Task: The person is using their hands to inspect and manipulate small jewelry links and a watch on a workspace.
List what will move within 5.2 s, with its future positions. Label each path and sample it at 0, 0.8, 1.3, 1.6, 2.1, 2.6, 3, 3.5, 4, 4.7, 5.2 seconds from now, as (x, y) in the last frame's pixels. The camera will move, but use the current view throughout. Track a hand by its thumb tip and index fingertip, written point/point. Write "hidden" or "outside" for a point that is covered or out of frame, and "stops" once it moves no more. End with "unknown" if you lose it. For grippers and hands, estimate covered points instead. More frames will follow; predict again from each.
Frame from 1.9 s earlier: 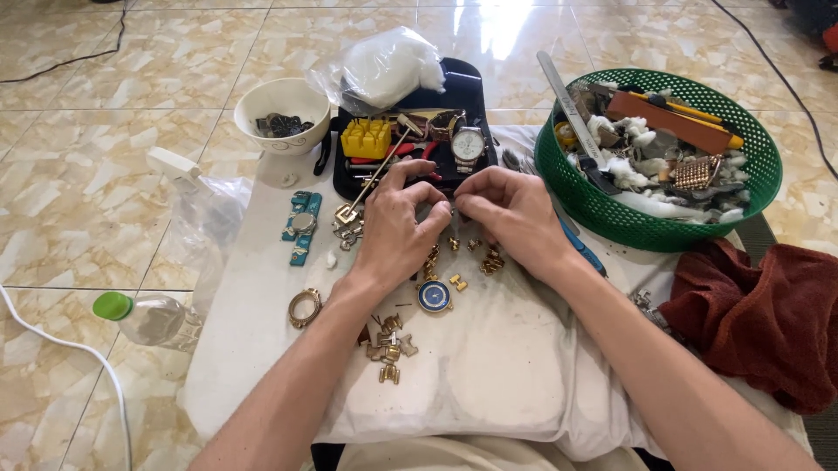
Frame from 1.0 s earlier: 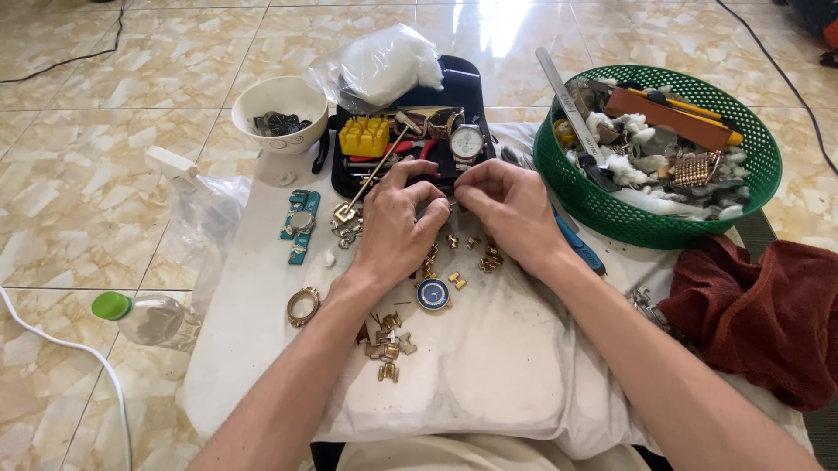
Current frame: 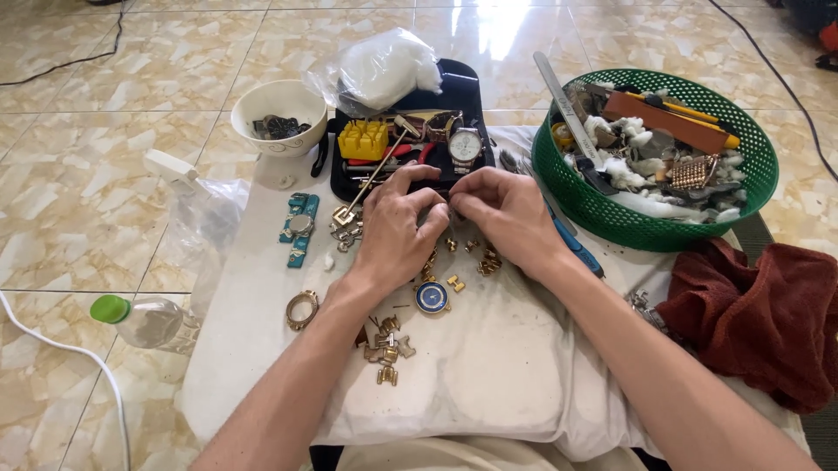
small dark sandpaper piece: (454, 209) (454, 208) (453, 210) (455, 206) (453, 206) (450, 208) (457, 203) (455, 208) (458, 208) (464, 204) (474, 198)
left hand: (443, 210)/(450, 217) (443, 208)/(449, 216) (442, 208)/(448, 217) (442, 206)/(448, 216) (439, 202)/(445, 215) (438, 200)/(445, 218) (438, 202)/(445, 220) (444, 204)/(446, 216) (446, 203)/(449, 209) (425, 189)/(425, 186) (426, 187)/(424, 181)
right hand: (458, 202)/(451, 191) (462, 205)/(452, 194) (462, 206)/(449, 196) (459, 201)/(448, 190) (458, 200)/(447, 189) (457, 205)/(447, 194) (460, 194)/(452, 184) (458, 203)/(452, 190) (462, 200)/(455, 187) (467, 194)/(462, 183) (477, 187)/(473, 176)

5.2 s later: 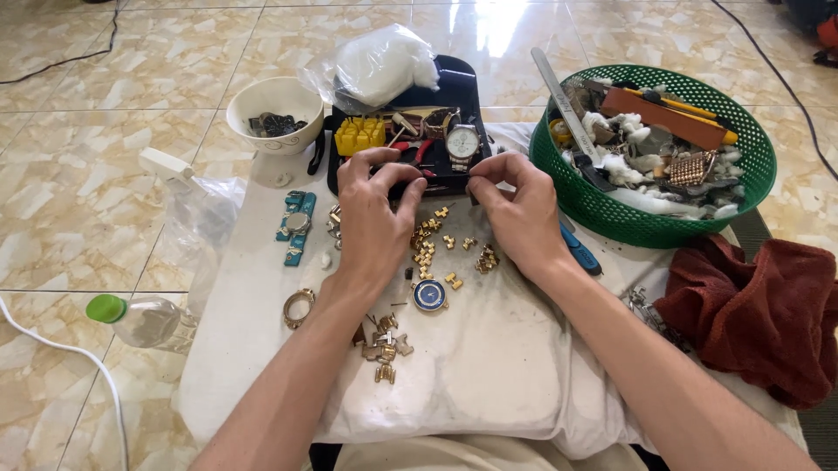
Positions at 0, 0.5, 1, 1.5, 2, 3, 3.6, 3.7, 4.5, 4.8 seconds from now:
left hand: (424, 185)/(422, 179) (442, 206)/(438, 206) (449, 236)/(437, 225) (444, 246)/(436, 238) (438, 238)/(440, 231) (449, 222)/(443, 218) (446, 202)/(447, 195) (444, 204)/(447, 196) (441, 209)/(445, 201) (442, 211)/(444, 204)

